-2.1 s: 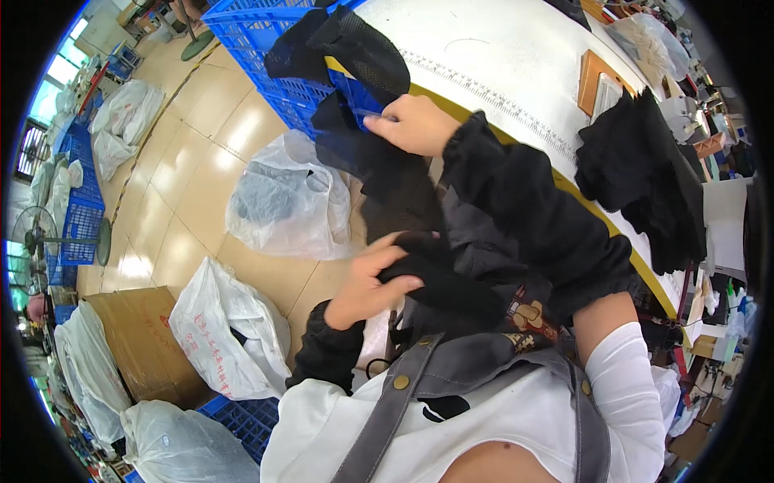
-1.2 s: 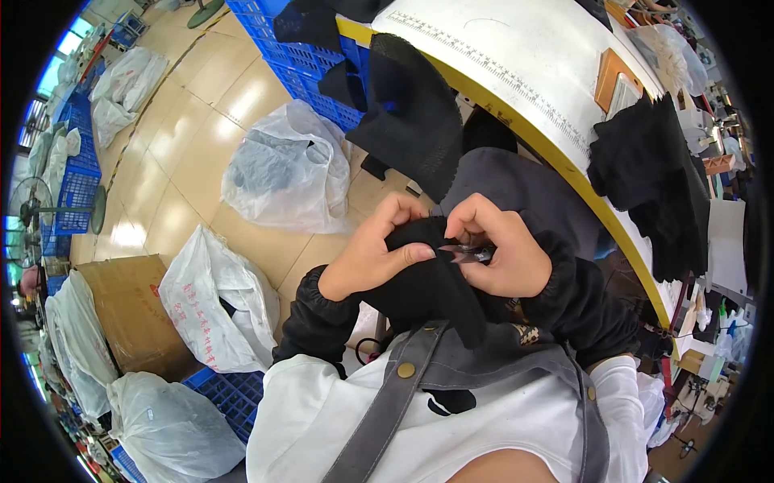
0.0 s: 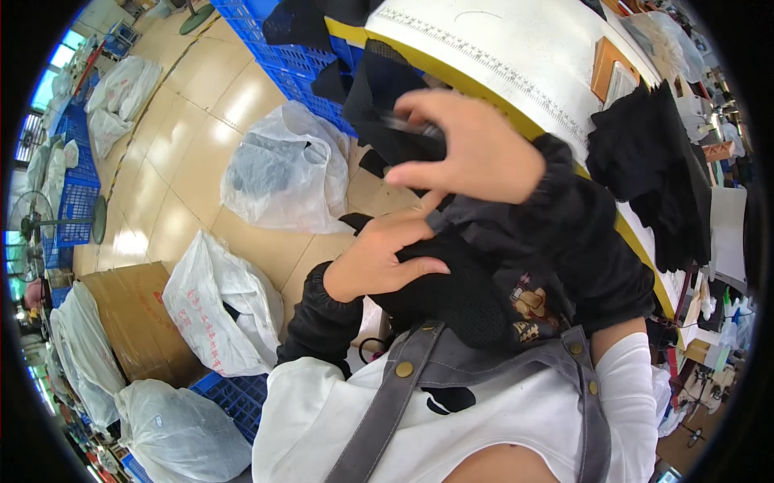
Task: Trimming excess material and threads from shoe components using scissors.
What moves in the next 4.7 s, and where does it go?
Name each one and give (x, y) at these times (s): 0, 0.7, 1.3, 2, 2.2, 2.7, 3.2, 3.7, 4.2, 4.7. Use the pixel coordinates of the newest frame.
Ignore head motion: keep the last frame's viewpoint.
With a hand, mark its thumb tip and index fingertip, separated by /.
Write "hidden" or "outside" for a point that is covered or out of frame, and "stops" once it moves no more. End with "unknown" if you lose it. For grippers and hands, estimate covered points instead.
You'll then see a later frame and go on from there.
metal thread snips: (409, 126) (462, 190) (410, 160) (392, 169) (393, 57) (470, 155) (468, 282) (470, 223) (486, 244) (428, 214)
stack of black mesh shoe pieces: (445, 285) (442, 268) (443, 272) (442, 285) (445, 290) (380, 267) (405, 272) (427, 261) (433, 280) (439, 278)
chain of linked black mesh pieces: (393, 109) (375, 130) (364, 135) (357, 126) (380, 104) (395, 155) (381, 100) (381, 100) (381, 100) (392, 103)
left hand: (439, 279)/(420, 249) (428, 248)/(415, 228) (427, 270)/(402, 243) (428, 281)/(406, 253) (438, 281)/(417, 254) (341, 255)/(367, 206) (404, 241)/(414, 217) (419, 234)/(410, 219) (424, 272)/(407, 240) (421, 272)/(405, 244)
right hand: (405, 164)/(419, 121) (437, 210)/(433, 183) (416, 152)/(434, 178) (400, 150)/(419, 177) (377, 65)/(379, 72) (443, 191)/(446, 151) (471, 284)/(437, 252) (457, 240)/(447, 229) (463, 262)/(457, 250) (437, 203)/(447, 225)

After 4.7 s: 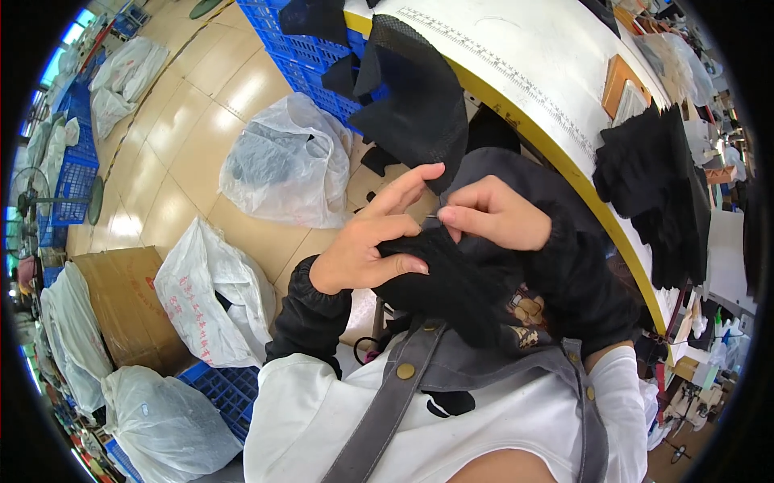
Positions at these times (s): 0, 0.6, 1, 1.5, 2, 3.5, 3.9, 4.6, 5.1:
metal thread snips: (435, 217) (436, 218) (468, 223) (441, 210) (436, 210) (367, 114) (425, 138) (468, 246) (438, 209)
stack of black mesh shoe pieces: (443, 283) (441, 280) (446, 290) (438, 276) (436, 269) (448, 275) (404, 245) (437, 267) (451, 286)
chain of linked black mesh pieces: (411, 103) (399, 143) (399, 151) (411, 146) (353, 152) (388, 152) (390, 136) (389, 101) (399, 106)
left hand: (426, 276)/(411, 246) (413, 255)/(408, 229) (431, 277)/(422, 246) (420, 263)/(414, 240) (420, 250)/(413, 234) (436, 282)/(420, 262) (371, 228)/(367, 215) (421, 257)/(402, 224) (415, 280)/(398, 249)
right hand: (447, 207)/(453, 230) (434, 221)/(423, 198) (456, 240)/(422, 205) (431, 216)/(430, 195) (417, 218)/(421, 203) (365, 131)/(384, 111) (418, 159)/(432, 145) (455, 260)/(444, 230) (452, 203)/(453, 240)

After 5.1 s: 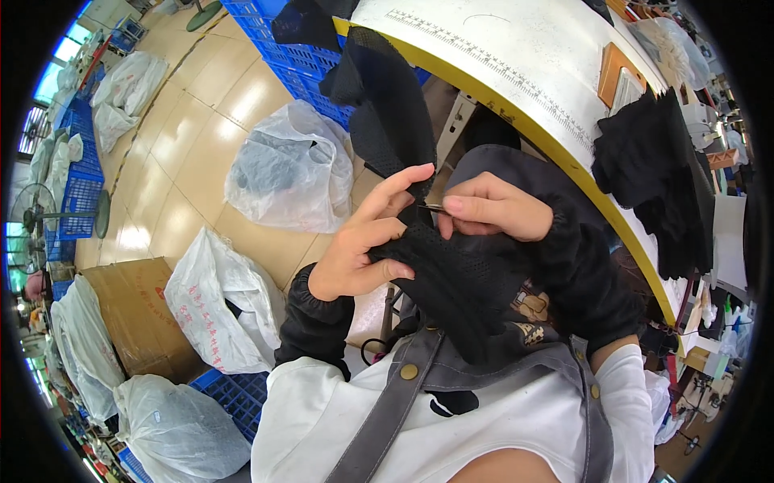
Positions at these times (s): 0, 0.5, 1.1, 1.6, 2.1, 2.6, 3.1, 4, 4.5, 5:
metal thread snips: (434, 208) (412, 139) (439, 175) (398, 122) (362, 64) (459, 240) (463, 244) (484, 209) (494, 240) (474, 238)
stack of black mesh shoe pieces: (450, 284) (453, 287) (448, 277) (446, 275) (454, 275) (430, 283) (426, 288) (434, 266) (444, 283) (453, 297)
chain of linked black mesh pieces: (389, 109) (383, 115) (393, 148) (384, 146) (384, 134) (386, 136) (416, 179) (417, 181) (440, 208) (442, 179)
left hand: (413, 279)/(397, 250) (440, 274)/(428, 247) (424, 259)/(417, 230) (433, 263)/(430, 236) (426, 259)/(414, 236) (403, 252)/(408, 234) (419, 255)/(427, 244) (421, 235)/(421, 213) (422, 269)/(416, 239) (414, 305)/(406, 264)
right hand: (447, 201)/(452, 238) (406, 165)/(418, 125) (446, 169)/(456, 198) (402, 134)/(420, 144) (365, 70)/(384, 95) (463, 253)/(451, 241) (465, 253)/(446, 228) (459, 230)/(444, 198) (466, 252)/(448, 223) (475, 250)/(463, 249)

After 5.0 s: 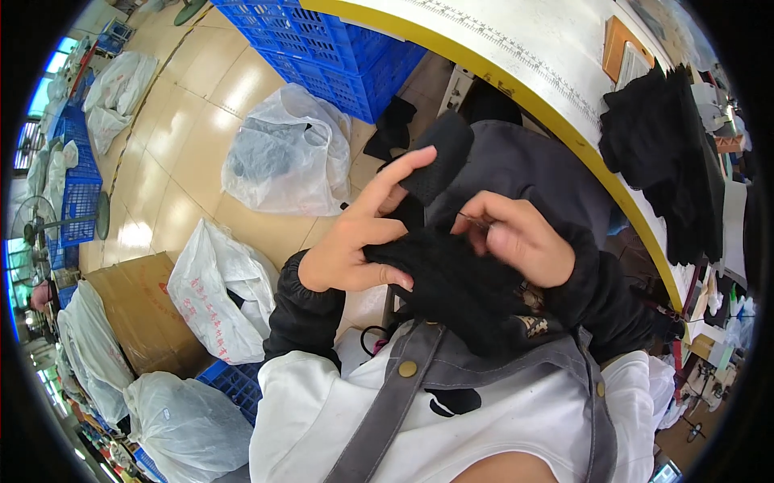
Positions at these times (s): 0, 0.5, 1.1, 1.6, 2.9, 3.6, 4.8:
metal thread snips: (474, 221) (441, 207) (562, 114) (652, 288) (491, 198) (461, 206) (399, 182)
stack of black mesh shoe pieces: (452, 285) (451, 286) (454, 270) (599, 343) (457, 281) (461, 284) (449, 317)
chain of linked black mesh pieces: (438, 157) (440, 150) (476, 130) (619, 252) (401, 173) (413, 170) (392, 204)
left hand: (410, 295)/(402, 250) (408, 300)/(395, 250) (419, 268)/(417, 230) (606, 338)/(603, 281) (421, 294)/(407, 248) (420, 306)/(404, 258) (396, 344)/(394, 307)
right hand: (476, 234)/(463, 233) (464, 200)/(463, 236) (517, 127)/(516, 112) (623, 277)/(649, 237) (491, 201)/(466, 211) (461, 170)/(461, 240) (379, 152)/(384, 186)

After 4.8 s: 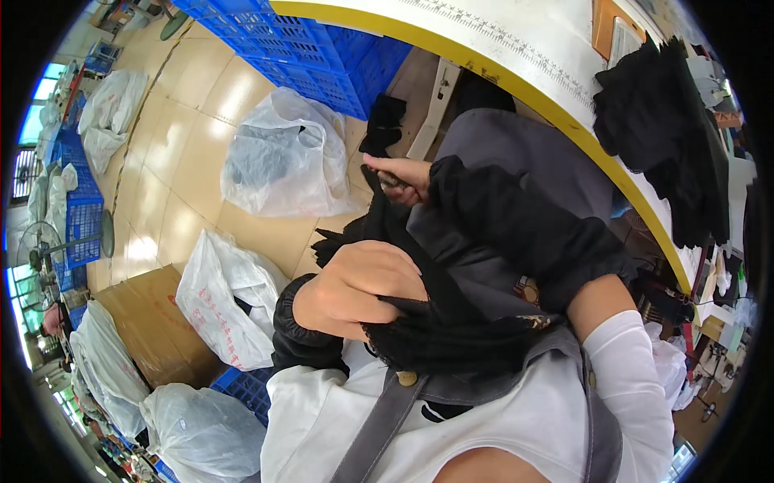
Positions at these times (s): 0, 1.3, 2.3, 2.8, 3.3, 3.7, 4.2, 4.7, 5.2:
metal thread snips: (391, 180) (483, 249) (493, 276) (453, 221) (437, 217) (473, 142) (467, 190) (479, 219) (471, 242)
stack of black mesh shoe pieces: (441, 320) (429, 258) (434, 269) (449, 281) (448, 283) (445, 278) (444, 269) (456, 285) (447, 290)
chain of linked black mesh pieces: (381, 205) (403, 163) (422, 178) (414, 147) (419, 158) (413, 142) (396, 156) (393, 191) (390, 191)
left hand: (387, 351)/(386, 313) (408, 255)/(398, 219) (417, 267)/(390, 223) (409, 314)/(377, 262) (403, 314)/(368, 263) (402, 314)/(367, 265) (427, 282)/(395, 238) (412, 323)/(380, 271) (406, 332)/(385, 280)
right hand: (367, 151)/(376, 185) (468, 253)/(467, 238) (473, 270)/(466, 259) (477, 214)/(456, 229) (445, 188)/(450, 240) (467, 122)/(457, 137) (433, 217)/(423, 170) (481, 198)/(477, 244) (454, 221)/(465, 269)

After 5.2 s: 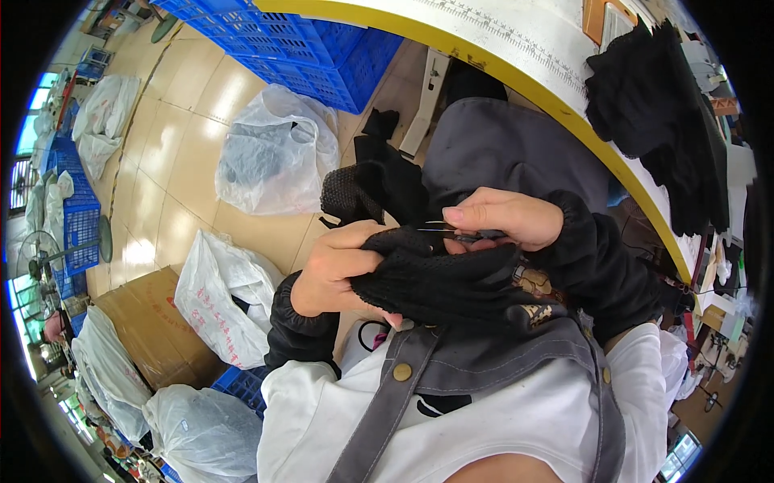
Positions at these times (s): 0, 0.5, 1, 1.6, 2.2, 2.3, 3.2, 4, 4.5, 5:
metal thread snips: (460, 232) (429, 207) (415, 120) (408, 154) (492, 293) (491, 290) (481, 258) (413, 210) (468, 173) (430, 161)
stack of black mesh shoe pieces: (438, 283) (442, 282) (437, 306) (308, 254) (403, 265) (407, 259) (439, 283) (447, 285) (437, 281) (435, 286)
chain of linked black mesh pieces: (377, 184) (408, 172) (382, 172) (379, 120) (374, 168) (388, 164) (413, 181) (423, 153) (401, 141) (378, 130)
left hand: (397, 326)/(375, 273) (401, 325)/(378, 276) (390, 346)/(370, 297) (247, 251)/(281, 192) (343, 248)/(386, 212) (343, 254)/(378, 214) (423, 283)/(403, 234) (402, 314)/(384, 251) (388, 314)/(375, 249) (381, 325)/(369, 259)
right hand: (441, 211)/(455, 260) (445, 185)/(452, 241) (405, 97)/(393, 127) (421, 146)/(389, 129) (484, 262)/(454, 250) (490, 231)/(466, 211) (474, 270)/(459, 256) (427, 206)/(445, 243) (458, 158)/(445, 174) (413, 132)/(411, 145)

